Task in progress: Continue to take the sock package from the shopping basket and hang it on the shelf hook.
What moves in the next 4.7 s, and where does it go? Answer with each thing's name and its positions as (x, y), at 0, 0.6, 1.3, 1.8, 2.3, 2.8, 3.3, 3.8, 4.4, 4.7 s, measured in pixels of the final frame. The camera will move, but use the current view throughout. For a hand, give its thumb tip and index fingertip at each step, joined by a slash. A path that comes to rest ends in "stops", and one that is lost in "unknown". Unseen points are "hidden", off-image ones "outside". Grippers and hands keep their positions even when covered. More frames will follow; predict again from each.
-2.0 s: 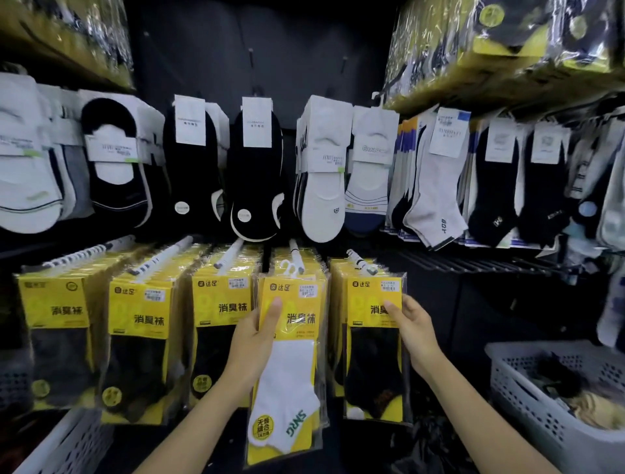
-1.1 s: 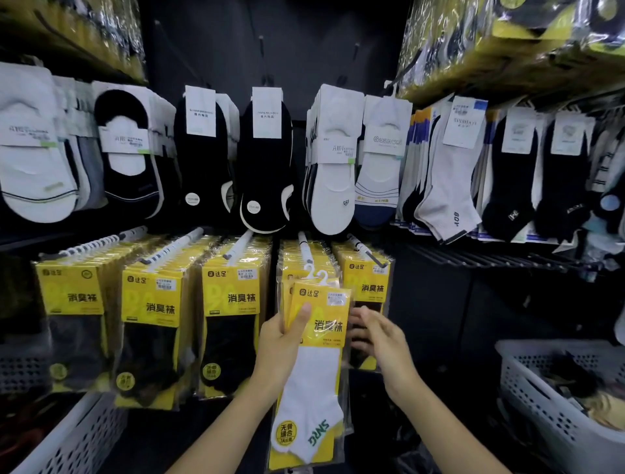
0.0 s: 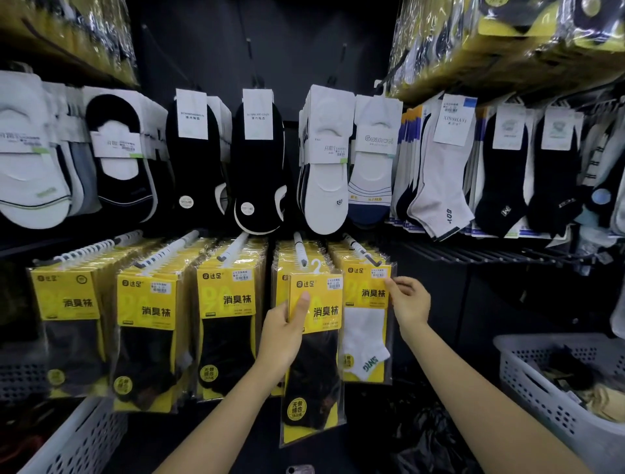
yellow pack of white socks: (365, 323) (368, 284) hidden hidden hidden hidden hidden hidden hidden hidden
yellow pack of black socks: (313, 354) (349, 368) (376, 334) (366, 303) stops
left hand: (306, 293)/(316, 308) (346, 304)/(355, 306) (359, 306)/(354, 287) (344, 340)/(333, 325) outside outside outside outside outside outside
right hand: (386, 279)/(392, 280) (371, 311)/(370, 307) (385, 282)/(387, 283) (388, 319)/(397, 318) outside outside outside outside outside outside

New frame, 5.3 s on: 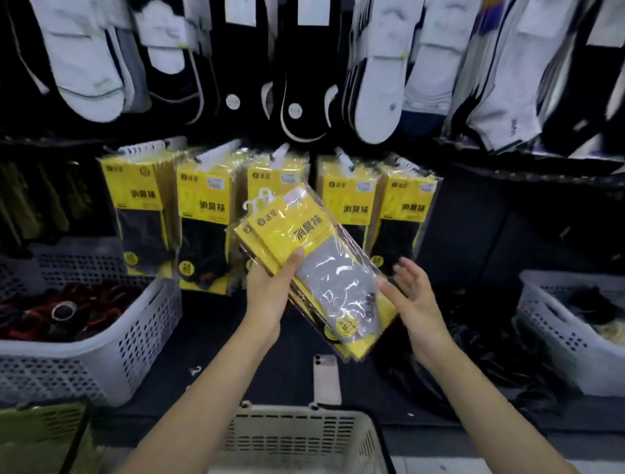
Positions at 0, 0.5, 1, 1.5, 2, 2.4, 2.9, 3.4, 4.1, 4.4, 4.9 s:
yellow pack of grey socks: (322, 269) (391, 261) (429, 253) (417, 236) (441, 189) (441, 189) hidden hidden hidden hidden hidden
yellow pack of black socks: hidden (341, 265) (346, 245) (355, 255) (369, 262) (382, 274) (418, 247) (406, 235) (406, 235) (406, 235) hidden
yellow pack of black socks: hidden hidden hidden hidden hidden (342, 264) (338, 251) (341, 254) (399, 273) (426, 245) (413, 243)
left hand: (302, 250)/(295, 242) (381, 234)/(362, 218) (335, 180)/(339, 196) (348, 186)/(350, 198) (364, 195)/(365, 202) (350, 198)/(356, 205) (332, 191)/(335, 202) (337, 196)/(341, 198) (338, 197)/(349, 195) (335, 193)/(346, 192) (342, 190)/(353, 190)
right hand: (375, 278)/(394, 256) (397, 220)/(408, 210) (450, 219)/(447, 221) (427, 205)/(428, 212) (394, 200)/(388, 204) (406, 220)/(398, 219) (438, 201)/(432, 197) (437, 220)/(443, 228) (436, 232)/(430, 230) (448, 202)/(448, 194) (432, 208)/(440, 213)

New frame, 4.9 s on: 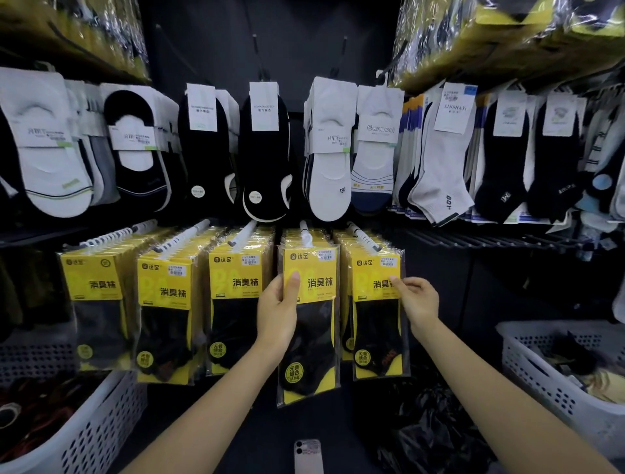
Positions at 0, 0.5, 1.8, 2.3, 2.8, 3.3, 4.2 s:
yellow pack of black socks: (311, 323) (365, 331) (369, 306) (372, 312) stops
left hand: (297, 273)/(308, 272) (364, 280)/(370, 278) (364, 263)/(341, 247) (369, 281)/(343, 257) (295, 277)/(273, 259) (296, 273)/(278, 259) (219, 285)/(205, 264)
right hand: (390, 278)/(399, 281) (385, 275)/(381, 273) (381, 258)/(375, 252) (383, 277)/(387, 260) (334, 282)/(342, 262) (320, 271)/(331, 262) (279, 286)/(284, 269)

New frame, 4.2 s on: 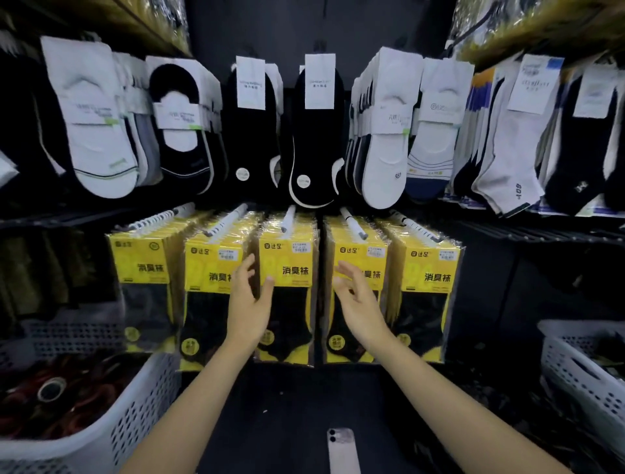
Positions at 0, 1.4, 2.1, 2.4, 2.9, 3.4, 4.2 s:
left hand: (271, 273)/(254, 251) (223, 267)/(222, 248) (200, 266)/(186, 247) (205, 258)/(194, 243) (178, 271)/(166, 247) (122, 263)/(103, 247) (130, 267)/(121, 244)
right hand: (333, 276)/(335, 258) (299, 276)/(313, 252) (232, 262)/(250, 246) (237, 257)/(251, 241) (219, 253)/(246, 225) (148, 273)/(176, 243) (148, 263)/(179, 239)

